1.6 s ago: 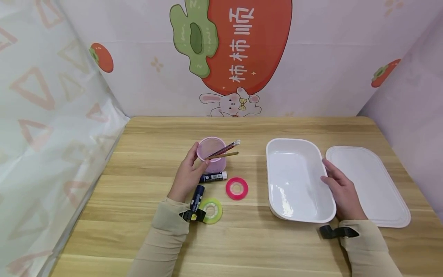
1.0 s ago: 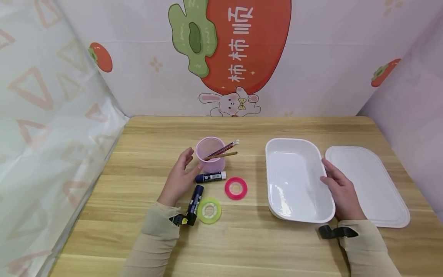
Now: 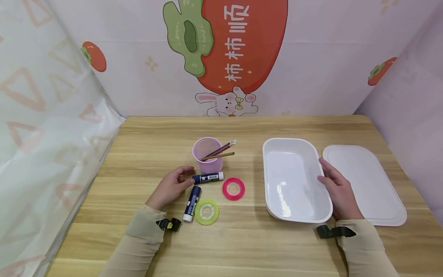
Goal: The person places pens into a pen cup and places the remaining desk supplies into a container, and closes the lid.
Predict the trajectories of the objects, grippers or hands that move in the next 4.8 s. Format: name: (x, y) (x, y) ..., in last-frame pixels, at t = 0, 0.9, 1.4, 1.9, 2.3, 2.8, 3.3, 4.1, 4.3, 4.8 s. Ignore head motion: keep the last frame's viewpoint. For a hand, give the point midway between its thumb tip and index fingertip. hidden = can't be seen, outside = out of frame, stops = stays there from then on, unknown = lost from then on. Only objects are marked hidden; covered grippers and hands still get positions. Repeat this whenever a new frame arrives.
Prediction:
dark blue glue stick: (208, 178) (208, 177) (206, 177) (208, 176) (212, 177) (218, 178) (226, 178) (251, 177) (256, 178) (270, 185)
left hand: (194, 175) (196, 178) (193, 177) (195, 177) (198, 178) (203, 179) (210, 177) (232, 176) (237, 176) (251, 182)

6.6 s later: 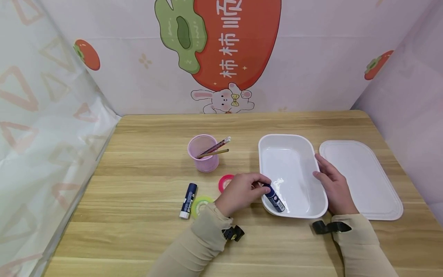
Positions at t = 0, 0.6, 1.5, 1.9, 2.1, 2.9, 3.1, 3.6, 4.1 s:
dark blue glue stick: (274, 199) (294, 177) stops
dark blue glue stick: (188, 201) (188, 201) (188, 201) (188, 201) (188, 201) (188, 200) (188, 200) (190, 200) (205, 195)
left hand: (272, 188) (268, 188) (229, 180) (209, 178) (202, 177) (196, 187) (195, 188) (193, 185) (198, 182)

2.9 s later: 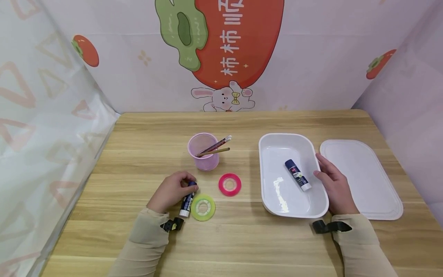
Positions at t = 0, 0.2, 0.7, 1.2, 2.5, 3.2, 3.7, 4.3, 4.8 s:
dark blue glue stick: (188, 199) (188, 199) (190, 199) (206, 193) (238, 188) (257, 193) (268, 199) (278, 200) (280, 201)
left hand: (196, 186) (195, 187) (193, 184) (198, 181) (225, 182) (245, 186) (254, 191) (264, 194) (273, 194)

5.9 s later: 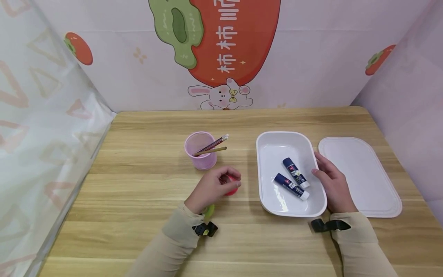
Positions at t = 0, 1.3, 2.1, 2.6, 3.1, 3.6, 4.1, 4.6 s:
yellow-green tape roll: (208, 211) (208, 211) (200, 209) (204, 211) (209, 207) (217, 202) (230, 202) (244, 201)
left hand: (241, 183) (202, 196) (204, 197) (204, 200) (205, 199) (212, 194) (221, 191) (234, 188)

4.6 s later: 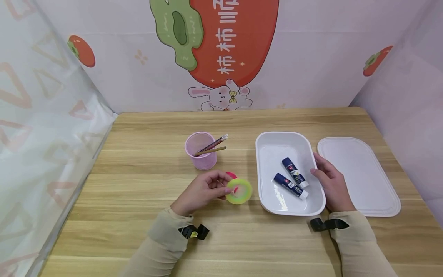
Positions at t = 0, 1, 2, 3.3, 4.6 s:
yellow-green tape roll: (239, 191) (262, 191) (276, 195) (272, 198) (272, 197)
left hand: (233, 187) (252, 188) (266, 193) (272, 194) (232, 171)

